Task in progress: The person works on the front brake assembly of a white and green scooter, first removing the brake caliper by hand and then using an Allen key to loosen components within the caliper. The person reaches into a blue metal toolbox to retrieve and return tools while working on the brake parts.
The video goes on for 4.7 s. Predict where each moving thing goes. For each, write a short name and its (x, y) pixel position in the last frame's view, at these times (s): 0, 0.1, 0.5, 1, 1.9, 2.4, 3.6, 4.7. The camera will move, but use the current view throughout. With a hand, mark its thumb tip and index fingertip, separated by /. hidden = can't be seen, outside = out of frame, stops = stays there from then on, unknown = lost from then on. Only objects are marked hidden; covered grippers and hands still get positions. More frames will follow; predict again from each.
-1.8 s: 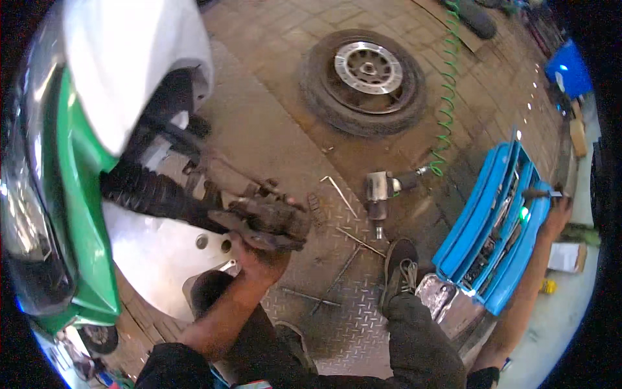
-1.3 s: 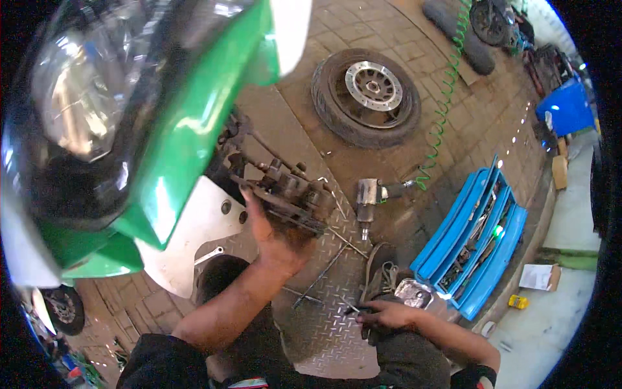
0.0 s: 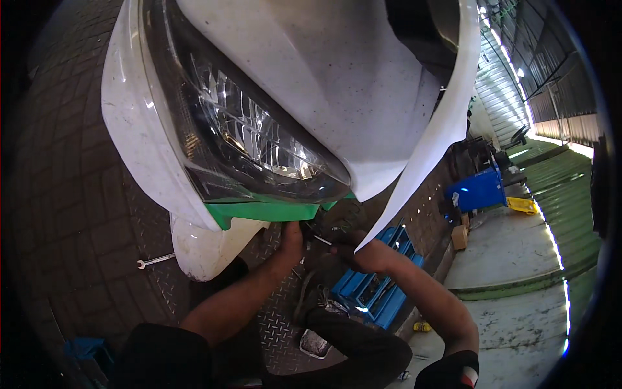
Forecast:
dirty brake caliper: (307, 230) (306, 229) (301, 232) (300, 228) (298, 218) (294, 215) hidden (301, 219)
dark-handled screwdriver: (332, 246) (330, 245) (317, 245) (319, 240) (320, 233) (309, 226) (325, 242) (319, 234)
left hand: (298, 209)/(311, 208) (296, 208)/(308, 207) (297, 214)/(298, 209) (299, 208)/(299, 203) (279, 195)/(308, 198) (274, 198)/(292, 203) (279, 208)/(304, 213) (297, 214)/(292, 206)
right hand: (334, 251)/(335, 251) (330, 249)/(325, 253) (318, 258)/(318, 251) (325, 254)/(327, 249) (326, 241)/(326, 242) (310, 231)/(318, 235) (324, 254)/(332, 238) (319, 255)/(320, 233)

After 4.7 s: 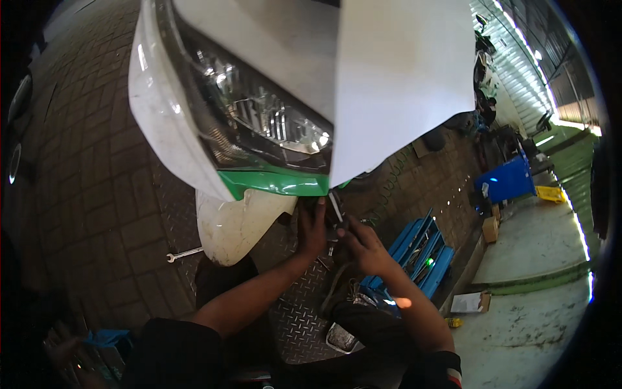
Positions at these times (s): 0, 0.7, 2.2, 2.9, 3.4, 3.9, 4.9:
left hand: (321, 202)/(317, 196) (318, 202)/(314, 195) (329, 205)/(317, 194) (324, 200)/(310, 191) (316, 203)/(311, 192) (317, 201)/(309, 194) (317, 199)/(300, 187)
right hand: (342, 241)/(343, 219) (352, 230)/(355, 235) (352, 220)/(349, 230) (347, 229)/(343, 220) (338, 220)/(341, 227) (346, 228)/(353, 238) (338, 230)/(350, 232)

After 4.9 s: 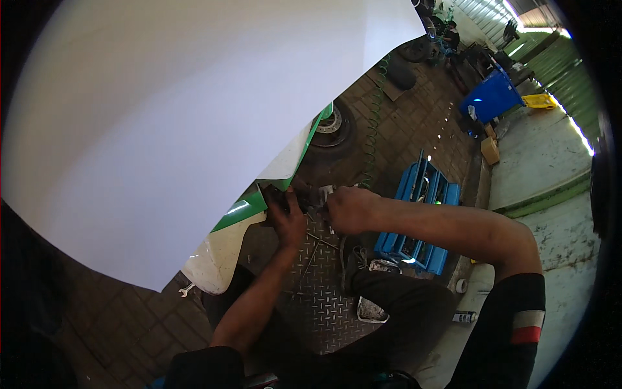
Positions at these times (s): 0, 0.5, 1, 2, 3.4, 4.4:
dirty brake caliper: (299, 195) (299, 198) hidden hidden hidden (232, 207)
dark-handled screwdriver: (326, 205) (321, 207) (324, 201) (330, 189) (378, 206) (392, 237)
left hand: (290, 189)/(272, 182) (293, 200)/(272, 186) (306, 194)/(296, 189) (304, 183)/(294, 179) (307, 190)/(296, 183) (226, 197)/(240, 185)
right hand: (324, 215)/(338, 212) (323, 210)/(331, 213) (325, 205)/(332, 212) (328, 196)/(335, 199) (381, 211)/(388, 221) (390, 244)/(391, 242)

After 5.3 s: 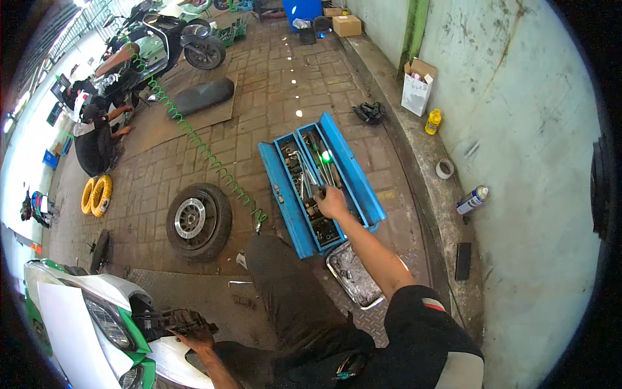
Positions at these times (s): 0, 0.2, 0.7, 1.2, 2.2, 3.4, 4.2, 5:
dirty brake caliper: (187, 323) (188, 324) (190, 322) (193, 315) (190, 314) (195, 309) (195, 295) (200, 289)
dark-handled screwdriver: (317, 192) (327, 168) hidden hidden (312, 204) (195, 316) (190, 313) (191, 301)
left hand: (173, 326)/(174, 314) (192, 328)/(175, 319) (175, 332)/(178, 317) (176, 323)/(182, 306) (172, 321)/(178, 304) (174, 313)/(178, 297) (182, 305)/(185, 290) (187, 299)/(188, 284)
right hand: (316, 198)/(322, 192) (325, 183)/(330, 173) (329, 176)/(326, 170) (337, 168)/(336, 157) (311, 196)/(307, 198) (207, 318)/(194, 310) (189, 313)/(196, 308) (190, 305)/(201, 295)

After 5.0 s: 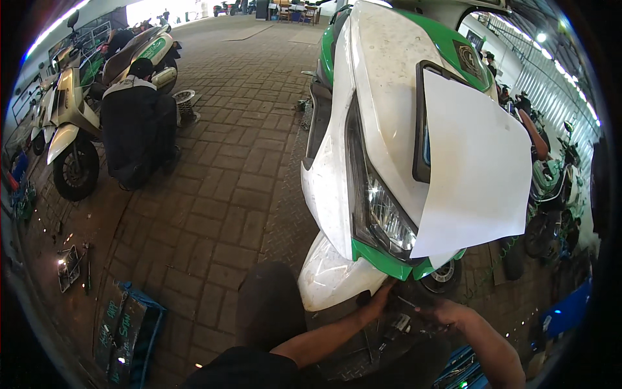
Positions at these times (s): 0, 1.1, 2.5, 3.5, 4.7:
dirty brake caliper: (400, 295) (390, 294) (384, 298) (388, 296) (388, 293)
dark-handled screwdriver: (418, 308) (410, 308) (401, 319) (399, 319) (405, 314)
left hand: (394, 279)/(402, 277) (391, 269)/(400, 273) (389, 277)/(395, 282) (391, 271)/(390, 286) (386, 270)/(399, 275)
right hand: (418, 311)/(421, 319) (419, 320)/(419, 318) (399, 324)/(406, 326) (400, 322)/(406, 326) (403, 318)/(405, 325)

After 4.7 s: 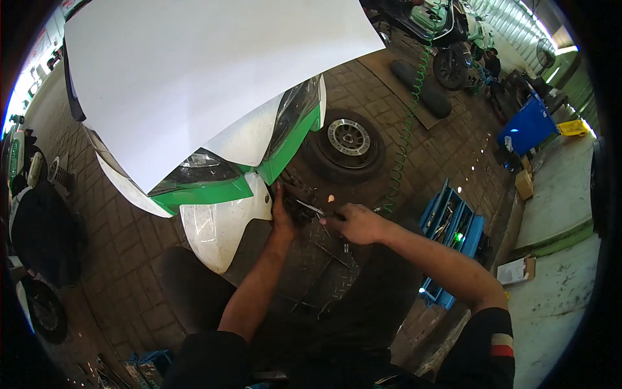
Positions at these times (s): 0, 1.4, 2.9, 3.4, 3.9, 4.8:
dark-handled screwdriver: (326, 214) (325, 210) (330, 226) (321, 219) (324, 217) (321, 214)
right hand: (324, 221)/(337, 224) (318, 218)/(339, 215) (326, 232)/(336, 237) (316, 225)/(334, 236) (323, 228)/(341, 224) (317, 221)/(331, 232)

